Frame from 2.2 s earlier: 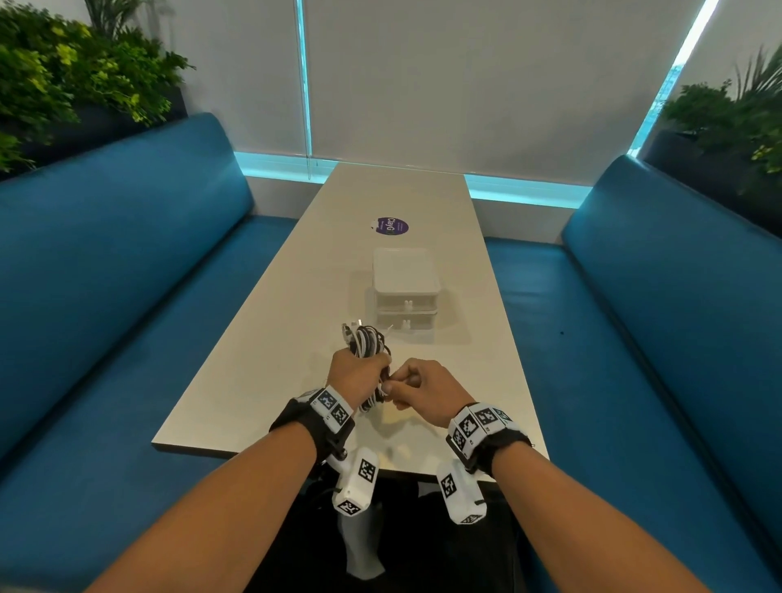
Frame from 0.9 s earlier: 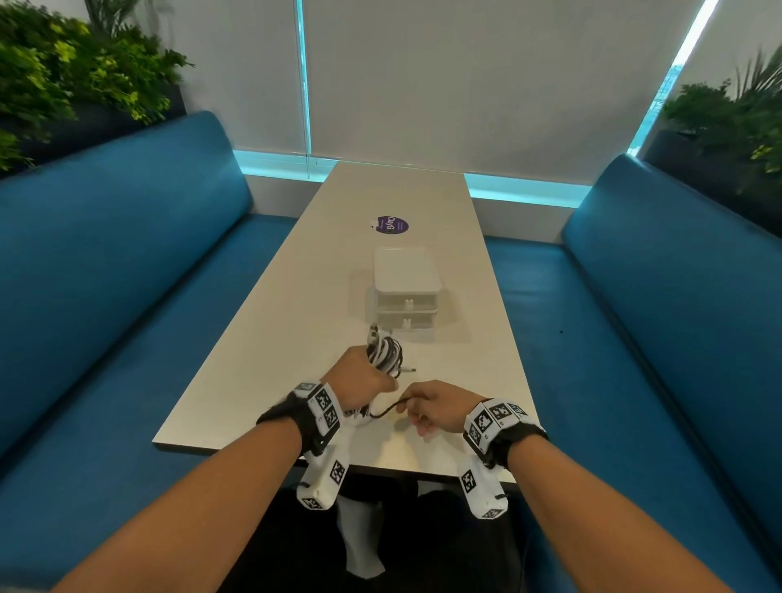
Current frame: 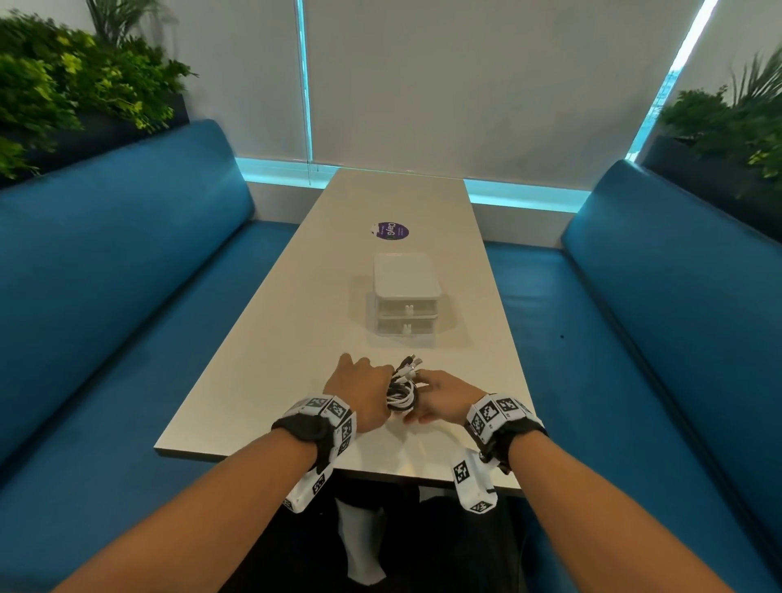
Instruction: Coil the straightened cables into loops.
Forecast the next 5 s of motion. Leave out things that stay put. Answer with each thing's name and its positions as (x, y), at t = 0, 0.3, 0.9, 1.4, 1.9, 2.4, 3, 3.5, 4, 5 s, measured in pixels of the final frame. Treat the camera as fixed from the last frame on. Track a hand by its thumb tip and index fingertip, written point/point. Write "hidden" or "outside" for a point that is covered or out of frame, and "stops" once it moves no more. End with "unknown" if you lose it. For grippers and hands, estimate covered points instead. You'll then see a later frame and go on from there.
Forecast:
bundle of black and white cables: (401, 388) (400, 404) (407, 421) (396, 394) (410, 410) (399, 392) (390, 385) (391, 380) (392, 388) (397, 364)
left hand: (385, 398)/(385, 385) (384, 404)/(389, 390) (395, 408)/(391, 395) (380, 394)/(385, 383) (379, 391)/(393, 371) (365, 383)/(376, 374) (371, 390)/(372, 391) (381, 388)/(377, 389) (374, 395)/(377, 395) (384, 372)/(386, 369)
right hand: (410, 414)/(395, 389) (420, 363)/(408, 381) (386, 438)/(392, 359) (395, 420)/(395, 403) (374, 417)/(392, 399) (385, 421)/(394, 402) (393, 399)/(396, 390) (391, 385)/(399, 378) (389, 395)/(394, 387) (404, 365)/(402, 356)

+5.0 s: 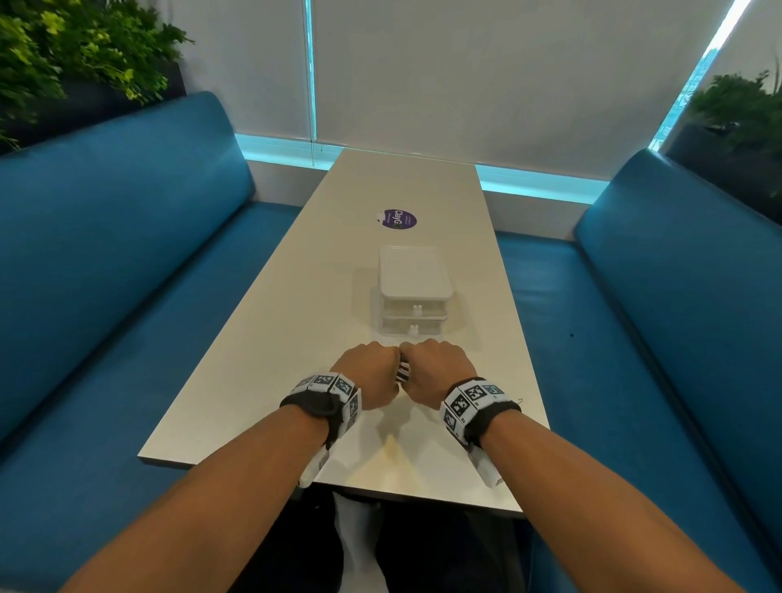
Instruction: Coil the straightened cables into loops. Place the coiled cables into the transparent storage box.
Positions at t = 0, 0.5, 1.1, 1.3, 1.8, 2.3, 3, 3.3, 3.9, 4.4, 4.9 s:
bundle of black and white cables: (402, 372) (425, 312) (412, 308) (404, 315) (409, 319) (414, 320) (419, 374) (407, 366) (404, 369) (408, 381) (416, 383)
transparent storage box with white top: (414, 287) (414, 287) (411, 292) (412, 298) (420, 313) stops
clear plastic drawer: (413, 326) (413, 326) (411, 344) (410, 351) (412, 363) (420, 390) (413, 408) stops
left hand: (388, 380)/(390, 377) (394, 401)/(381, 376) (398, 363)/(393, 359) (405, 361)/(389, 365) (394, 376)/(378, 393) (384, 387)/(377, 395) (390, 376)/(404, 311) stops
right hand: (410, 373)/(408, 363) (429, 325)/(432, 311) (426, 325)/(421, 317) (421, 332)/(418, 326) (421, 335)/(418, 327) (429, 335)/(425, 327) (430, 393)/(447, 376) (420, 376)/(430, 370) (408, 387)/(427, 370) (423, 371)/(429, 367) (421, 368)/(442, 365)

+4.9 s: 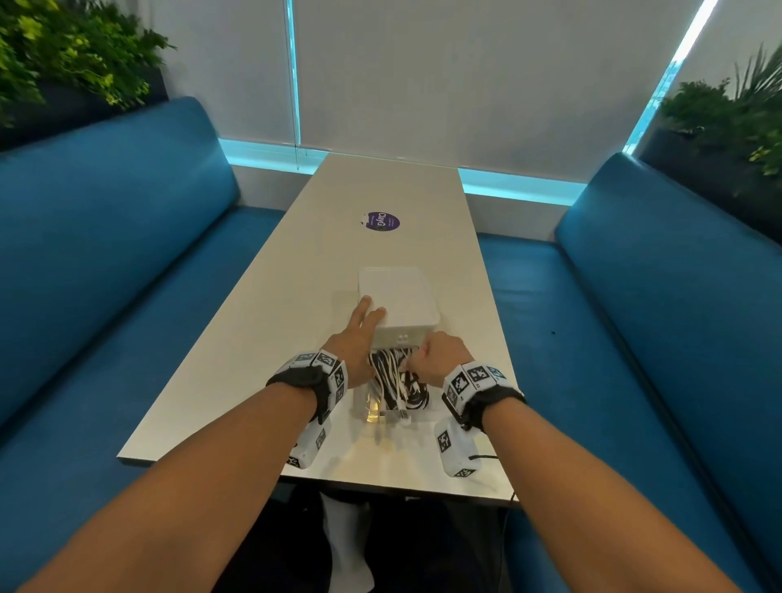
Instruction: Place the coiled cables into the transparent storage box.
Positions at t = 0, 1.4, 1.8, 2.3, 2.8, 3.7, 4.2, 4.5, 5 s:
bundle of black and white cables: (397, 378) (392, 373) (398, 375) (396, 369) (394, 365) (397, 359) (390, 364) (397, 364) (397, 364)
clear plastic drawer: (395, 396) (395, 396) (397, 388) (396, 386) (391, 381) (392, 369) stops
left hand: (370, 369)/(382, 309) (359, 343)/(377, 316) (366, 344)/(382, 314) (366, 341)/(377, 313) (362, 341)/(377, 310) (361, 341)/(376, 311) (363, 341)/(375, 306) (360, 339)/(374, 307) (368, 360)/(376, 309)
right hand: (402, 364)/(421, 360) (377, 385)/(427, 366) (387, 386)/(413, 381) (384, 368)/(435, 355) (379, 376)/(434, 356) (373, 363)/(424, 354) (392, 361)/(424, 354) (405, 390)/(413, 346) (412, 377)/(423, 348)

